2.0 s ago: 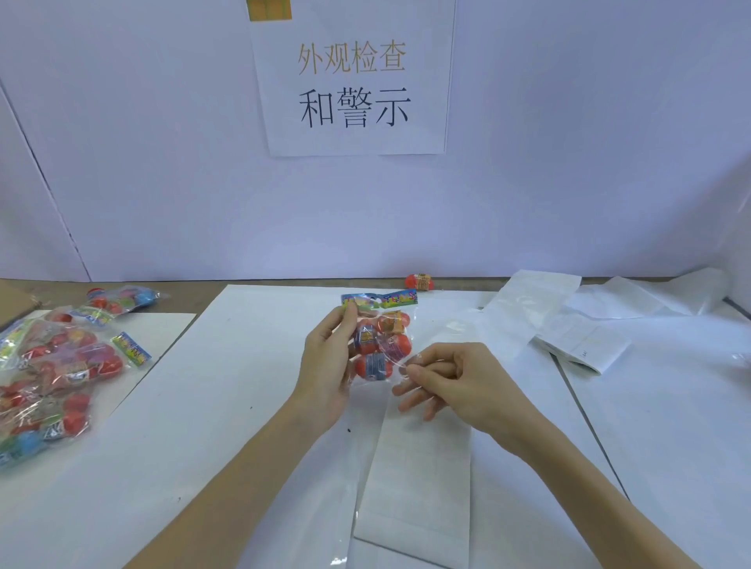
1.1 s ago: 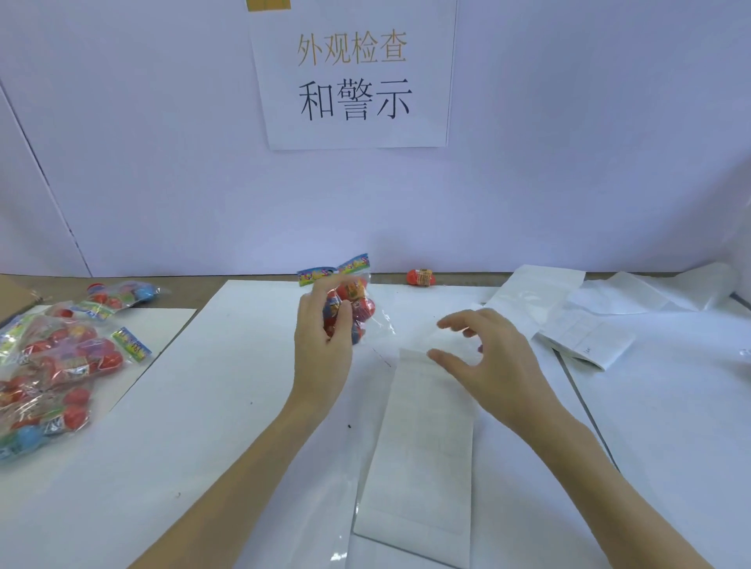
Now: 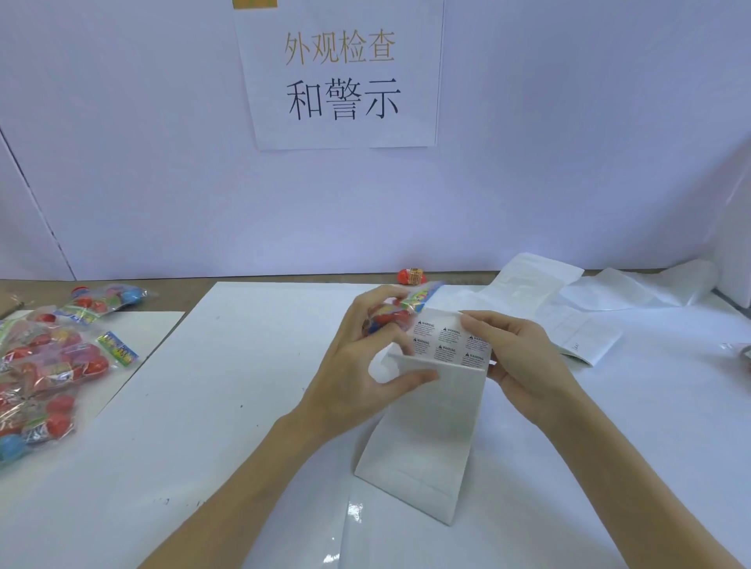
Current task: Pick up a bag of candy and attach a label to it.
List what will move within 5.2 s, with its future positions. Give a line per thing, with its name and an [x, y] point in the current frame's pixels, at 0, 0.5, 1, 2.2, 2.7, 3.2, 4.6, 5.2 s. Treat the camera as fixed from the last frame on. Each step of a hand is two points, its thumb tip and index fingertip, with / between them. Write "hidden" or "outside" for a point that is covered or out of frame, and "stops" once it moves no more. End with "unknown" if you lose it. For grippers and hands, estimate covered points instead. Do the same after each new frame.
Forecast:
clear bag of red, blue and orange candy eggs: [397, 312] [375, 299] [383, 319] [381, 322] [379, 318] [388, 321] [373, 310] [389, 324]
white folded strip of warning labels: [431, 411] [431, 409] [430, 403] [419, 424] [416, 424] [417, 430] [427, 436] [427, 436]
left hand: [429, 359]/[411, 351] [436, 391]/[408, 295] [420, 351]/[415, 334] [399, 317]/[410, 338] [387, 315]/[401, 341] [410, 341]/[408, 343] [374, 320]/[384, 292] [406, 338]/[401, 297]
right hand: [462, 321]/[452, 320] [441, 319]/[447, 320] [429, 336]/[428, 319] [430, 335]/[427, 341] [427, 334]/[421, 331] [428, 343]/[430, 344] [441, 320]/[430, 291] [423, 345]/[420, 302]

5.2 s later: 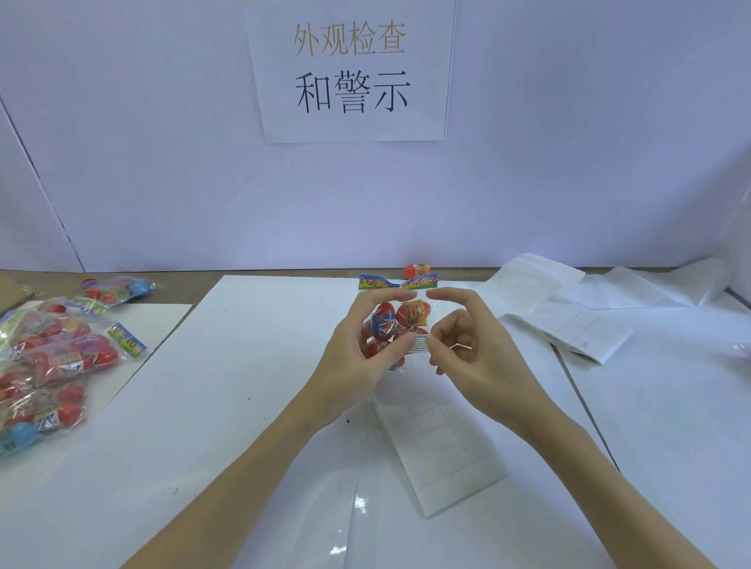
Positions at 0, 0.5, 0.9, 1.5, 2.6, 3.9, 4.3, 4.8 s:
clear bag of red and pink candy eggs: [81, 358] [81, 358] [81, 358] [81, 358] [395, 318] [429, 343] [404, 330] [417, 356]
left hand: [413, 334]/[409, 292] [415, 334]/[407, 291] [405, 323]/[406, 287] [296, 297]/[275, 273] [368, 286]/[373, 293] [392, 299]/[399, 316] [363, 289]/[367, 293] [395, 305]/[398, 311]
right hand: [430, 340]/[429, 298] [419, 333]/[424, 341] [422, 333]/[423, 337] [466, 301]/[436, 275] [446, 294]/[422, 289] [453, 301]/[435, 309] [428, 324]/[415, 320] [449, 303]/[452, 357]

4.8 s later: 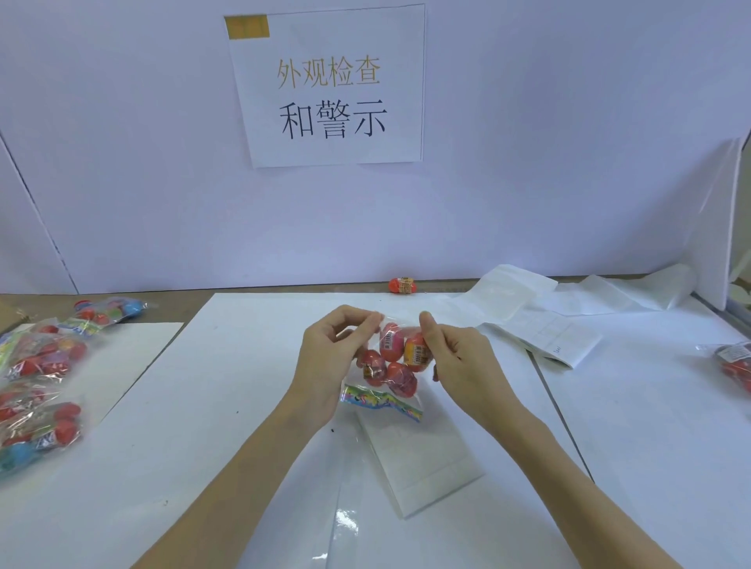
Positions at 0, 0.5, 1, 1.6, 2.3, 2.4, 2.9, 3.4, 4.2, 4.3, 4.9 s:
clear bag of red and pink candy eggs: [388, 365] [393, 359] [384, 329] [405, 320] [379, 329] [374, 330] [385, 320] [382, 310] [342, 321] [346, 331] [354, 322]
white folded strip of warning labels: [417, 446] [417, 446] [417, 446] [417, 446] [417, 446] [417, 446] [417, 446] [417, 446] [406, 382] [408, 371] [404, 353]
left hand: [374, 318]/[378, 323] [381, 321]/[386, 327] [353, 307]/[364, 316] [398, 337]/[385, 335] [355, 312]/[362, 309] [353, 310]/[359, 305] [371, 307]/[373, 296] [357, 302]/[359, 298] [345, 318]/[358, 330] [355, 323]/[372, 341] [389, 336]/[391, 345]
right hand: [423, 314]/[429, 366] [402, 334]/[403, 366] [398, 342]/[393, 347] [438, 299]/[408, 322] [408, 344]/[393, 360] [405, 349]/[394, 366] [384, 368]/[392, 314] [416, 330]/[386, 339] [432, 318]/[423, 306] [442, 309]/[431, 299] [439, 310]/[435, 299]

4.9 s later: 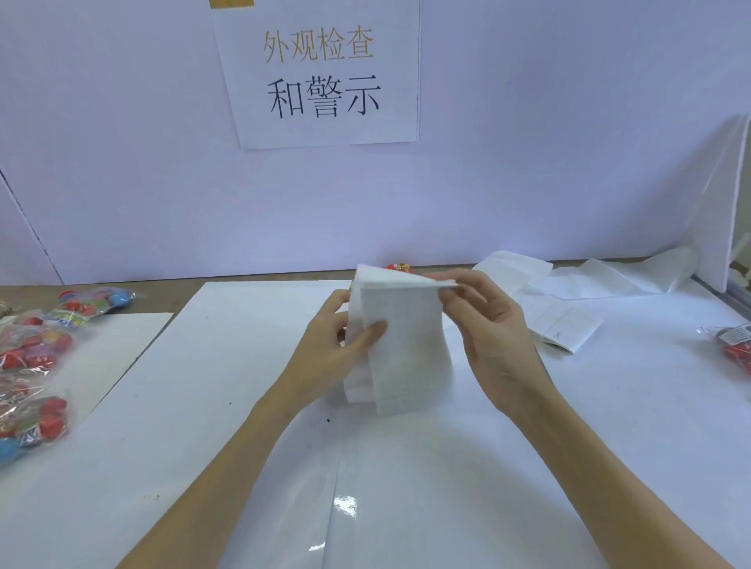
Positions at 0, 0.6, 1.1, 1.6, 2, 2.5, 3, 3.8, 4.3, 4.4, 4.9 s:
clear bag of red and pink candy eggs: [349, 308] [357, 298] [357, 302] [377, 302] [372, 305] [363, 308] [364, 306] [369, 290] [380, 298] stops
white folded strip of warning labels: [401, 340] [410, 399] [379, 401] [389, 399] [392, 399] [390, 399] [391, 399] [387, 412] stops
left hand: [386, 322]/[388, 333] [368, 310]/[370, 310] [353, 307]/[360, 313] [372, 296]/[373, 339] [384, 307]/[387, 329] [378, 312]/[372, 332] [379, 310]/[370, 333] [377, 302]/[379, 278] [392, 334]/[397, 289] [393, 331]/[395, 289] [393, 318]/[392, 297]
right hand: [437, 295]/[434, 284] [418, 337]/[413, 289] [413, 336]/[394, 334] [394, 342]/[397, 315] [407, 334]/[412, 329] [413, 329]/[404, 319] [411, 331]/[400, 318] [444, 295]/[441, 270] [421, 317]/[420, 281] [413, 323]/[413, 285] [414, 325]/[411, 295]

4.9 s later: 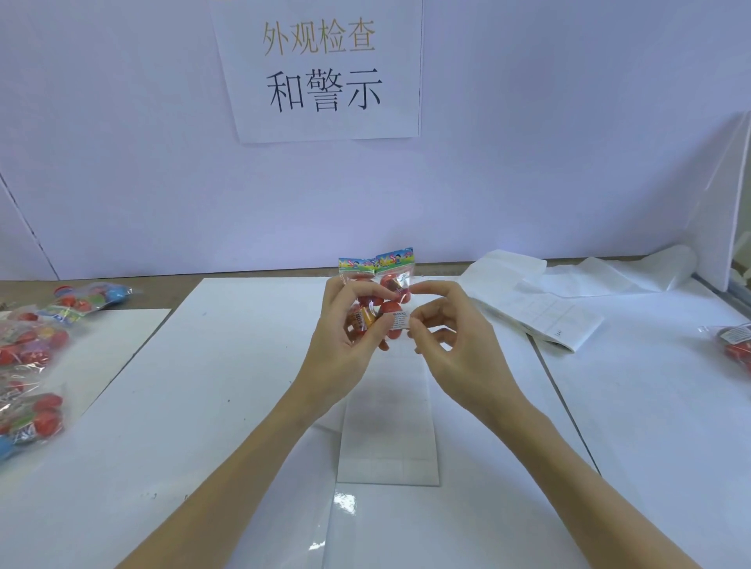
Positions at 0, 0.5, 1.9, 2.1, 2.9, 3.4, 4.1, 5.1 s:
clear bag of red candy eggs with one blue egg: [93, 296] [93, 296] [93, 296] [93, 296] [392, 318] [399, 336] [418, 344] [394, 341]
left hand: [394, 315]/[393, 294] [397, 314]/[396, 294] [138, 304]/[92, 283] [118, 313]/[92, 294] [349, 304]/[364, 299] [377, 325]/[379, 301] [363, 304]/[390, 314] [377, 308]/[382, 313]
right hand: [415, 323]/[412, 293] [412, 310]/[403, 328] [374, 344]/[344, 345] [364, 358]/[344, 350] [398, 300]/[388, 295] [421, 296]/[405, 314] [409, 316]/[402, 316] [417, 305]/[408, 345]

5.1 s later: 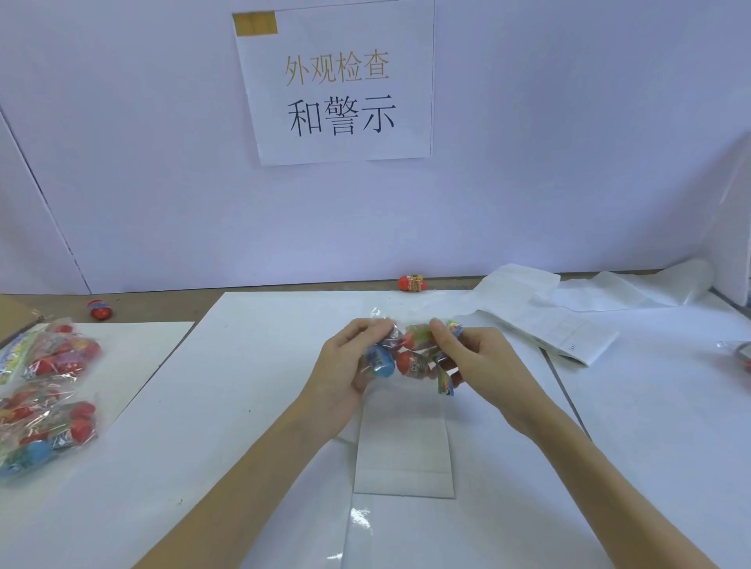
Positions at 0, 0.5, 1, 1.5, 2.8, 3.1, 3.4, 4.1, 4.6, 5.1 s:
clear bag of red candy eggs with one blue egg: [408, 354] [399, 345] [414, 339] [407, 337] [374, 331] [381, 326] [387, 318] [399, 318] [348, 326] [348, 303]
white folded strip of warning labels: [405, 425] [405, 425] [405, 425] [405, 425] [405, 425] [405, 425] [405, 425] [405, 425] [405, 425] [405, 406]
left hand: [392, 322]/[397, 326] [365, 306]/[373, 323] [375, 321]/[388, 325] [389, 317]/[398, 332] [400, 319]/[405, 331] [392, 333]/[402, 313] [382, 316]/[399, 315] [402, 332]/[395, 308] [353, 308]/[337, 271] [372, 325]/[379, 311]
right hand: [431, 319]/[422, 358] [418, 327]/[403, 356] [441, 325]/[431, 339] [433, 314]/[419, 345] [409, 351]/[402, 347] [429, 327]/[422, 311] [428, 329]/[426, 318] [396, 348]/[404, 327] [427, 362]/[425, 333] [435, 335]/[423, 327]

